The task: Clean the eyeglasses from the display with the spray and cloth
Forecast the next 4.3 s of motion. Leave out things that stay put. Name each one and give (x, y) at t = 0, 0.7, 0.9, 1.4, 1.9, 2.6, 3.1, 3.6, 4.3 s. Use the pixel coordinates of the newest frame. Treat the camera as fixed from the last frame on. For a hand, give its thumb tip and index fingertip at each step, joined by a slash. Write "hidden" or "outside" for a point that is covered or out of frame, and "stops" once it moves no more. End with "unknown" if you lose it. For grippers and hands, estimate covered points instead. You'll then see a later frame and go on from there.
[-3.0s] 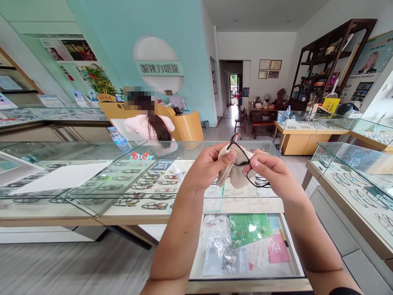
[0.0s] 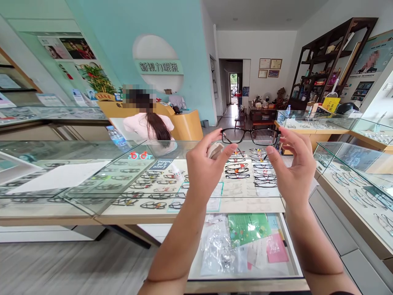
black-framed eyeglasses: (249, 135) (243, 134) (242, 135) (241, 133) (241, 133) (239, 134) (240, 133) (240, 133) (249, 136)
beige cleaning cloth: (215, 151) (209, 152) (208, 152) (209, 150) (209, 150) (206, 153) (209, 149) (209, 149) (214, 156)
left hand: (236, 143)/(222, 130) (236, 141)/(215, 129) (234, 141)/(213, 128) (229, 140)/(213, 129) (225, 139)/(215, 129) (232, 143)/(210, 128) (229, 140)/(211, 125) (230, 141)/(211, 124) (240, 148)/(218, 127)
right hand: (269, 146)/(275, 128) (264, 149)/(266, 131) (262, 150)/(264, 132) (268, 152)/(269, 127) (268, 154)/(269, 127) (262, 151)/(264, 132) (267, 154)/(270, 126) (266, 154)/(269, 126) (275, 145)/(274, 129)

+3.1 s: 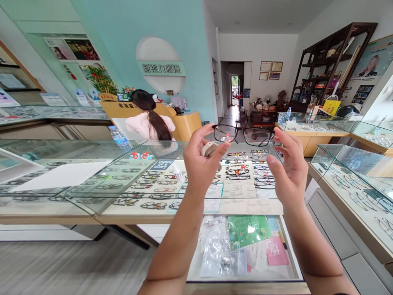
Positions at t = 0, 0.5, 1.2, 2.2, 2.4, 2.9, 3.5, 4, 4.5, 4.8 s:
black-framed eyeglasses: (242, 134) (241, 134) (251, 138) (255, 143) (254, 144) (256, 144) (255, 147) (255, 147) (264, 166) (267, 144)
beige cleaning cloth: (211, 150) (210, 150) (216, 157) (216, 157) (216, 157) (217, 157) (218, 158) (216, 174) (220, 181) (212, 185)
left hand: (231, 141)/(213, 126) (232, 142)/(214, 125) (242, 149)/(220, 129) (243, 154)/(222, 129) (243, 154)/(221, 129) (244, 155)/(224, 131) (246, 158)/(226, 138) (229, 150)/(231, 145) (239, 163)/(247, 168) (242, 157)/(234, 160)
right hand: (268, 155)/(272, 128) (267, 155)/(270, 128) (276, 147)/(275, 131) (287, 141)/(284, 137) (287, 141)/(283, 138) (289, 142)/(282, 138) (286, 142)/(279, 139) (257, 167)/(256, 138) (248, 173)/(245, 162) (256, 156)/(262, 151)

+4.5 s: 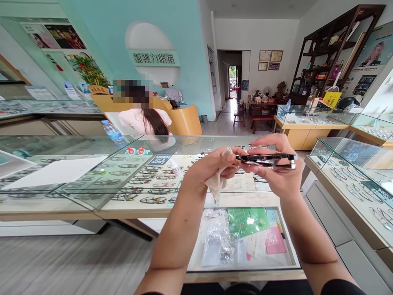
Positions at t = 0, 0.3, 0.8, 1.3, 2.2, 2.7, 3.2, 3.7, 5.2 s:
black-framed eyeglasses: (264, 159) (267, 135) (237, 176) stops
beige cleaning cloth: (218, 175) (208, 179) hidden hidden hidden hidden hidden (237, 221) (234, 164)
dark eyeglasses with red temple tips: (237, 167) (237, 167) (237, 167) (237, 167) (237, 167) (237, 167) (237, 167) (237, 167) (244, 162)
left hand: (238, 156)/(246, 161) (240, 150)/(232, 154) outside outside unknown
right hand: (247, 167)/(244, 155) (255, 149)/(261, 143) (238, 180)/(239, 175) (235, 180)/(236, 173) (280, 164)/(283, 161) (282, 172)/(286, 173) (282, 167)/(287, 172) (279, 170)/(284, 168) (245, 166)/(246, 169)

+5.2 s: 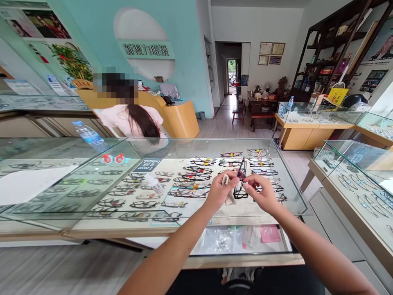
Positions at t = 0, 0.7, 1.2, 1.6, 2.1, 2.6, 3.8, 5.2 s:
beige cleaning cloth: (228, 188) (225, 182) (230, 186) (227, 183) (227, 184) (230, 187) (194, 187) (194, 187)
dark eyeglasses with red temple tips: (241, 178) (238, 173) (245, 178) (239, 174) (240, 171) (246, 175) (254, 170) (248, 177)
small white spray bottle: (154, 184) (154, 184) (154, 184) (154, 184) (154, 184) (154, 184) hidden (222, 179)
left hand: (241, 176)/(236, 181) (240, 177)/(237, 174) (247, 183)/(243, 181) (243, 178)/(238, 177) (244, 179)/(240, 177) (248, 182)/(246, 180) (159, 167)/(132, 161) (222, 168)/(227, 181)
right hand: (243, 183)/(244, 185) (258, 170)/(256, 173) (248, 179)/(262, 161) (258, 180)/(257, 164) (244, 186)/(244, 174) (242, 188)/(239, 179) (249, 180)/(247, 178) (246, 185)/(240, 183)

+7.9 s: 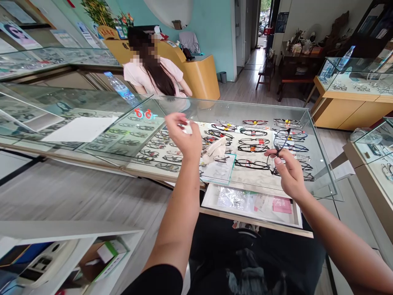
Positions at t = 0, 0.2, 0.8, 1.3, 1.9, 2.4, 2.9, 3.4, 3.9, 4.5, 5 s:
beige cleaning cloth: (214, 151) (217, 150) (219, 151) (218, 142) (262, 155) (279, 170) (267, 177) (277, 156) (271, 163) (270, 170) (274, 175)
dark eyeglasses with red temple tips: (277, 152) (278, 152) (276, 152) (279, 149) (286, 141) (288, 146) (284, 149) (283, 136) (277, 146) (275, 154) (274, 158)
left hand: (189, 124)/(183, 114) (219, 137)/(221, 138) (217, 145)/(219, 145) (209, 128)/(210, 130) (251, 130)/(242, 134) (274, 160)/(267, 163) (284, 163)/(273, 158) (284, 155)/(273, 154) (279, 159)/(276, 151) (270, 156)/(273, 158) (272, 171)/(273, 159)
right hand: (275, 157)/(266, 158) (276, 157)/(269, 161) (275, 157)/(268, 161) (276, 153)/(266, 155) (289, 139)/(271, 143) (289, 144)/(272, 151) (278, 154)/(262, 159) (286, 137)/(267, 142) (278, 149)/(263, 153) (275, 154)/(261, 159) (276, 159)/(265, 162)

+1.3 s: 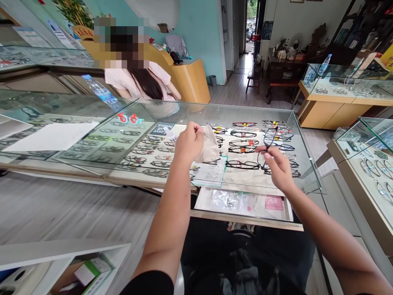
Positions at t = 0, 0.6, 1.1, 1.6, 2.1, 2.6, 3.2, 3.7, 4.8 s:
beige cleaning cloth: (208, 144) (247, 153) (262, 165) (253, 173) (263, 154) (259, 162) (259, 168) (263, 172) hidden
dark eyeglasses with red temple tips: (266, 148) (272, 140) (274, 144) (269, 147) (268, 135) (264, 145) (263, 153) (263, 157) (310, 92)
left hand: (199, 131)/(200, 132) (239, 131)/(231, 135) (260, 158)/(255, 161) (269, 160)/(261, 157) (269, 153)/(262, 153) (266, 157)/(265, 150) (258, 155)/(262, 157) (262, 169)/(263, 158) (304, 107)/(284, 133)
right hand: (264, 152)/(255, 155) (274, 138)/(258, 143) (273, 143)/(259, 150) (263, 152)/(250, 158) (271, 137)/(255, 141) (265, 148)/(252, 152) (262, 153)/(250, 158) (264, 158)/(254, 161) (307, 96)/(266, 99)

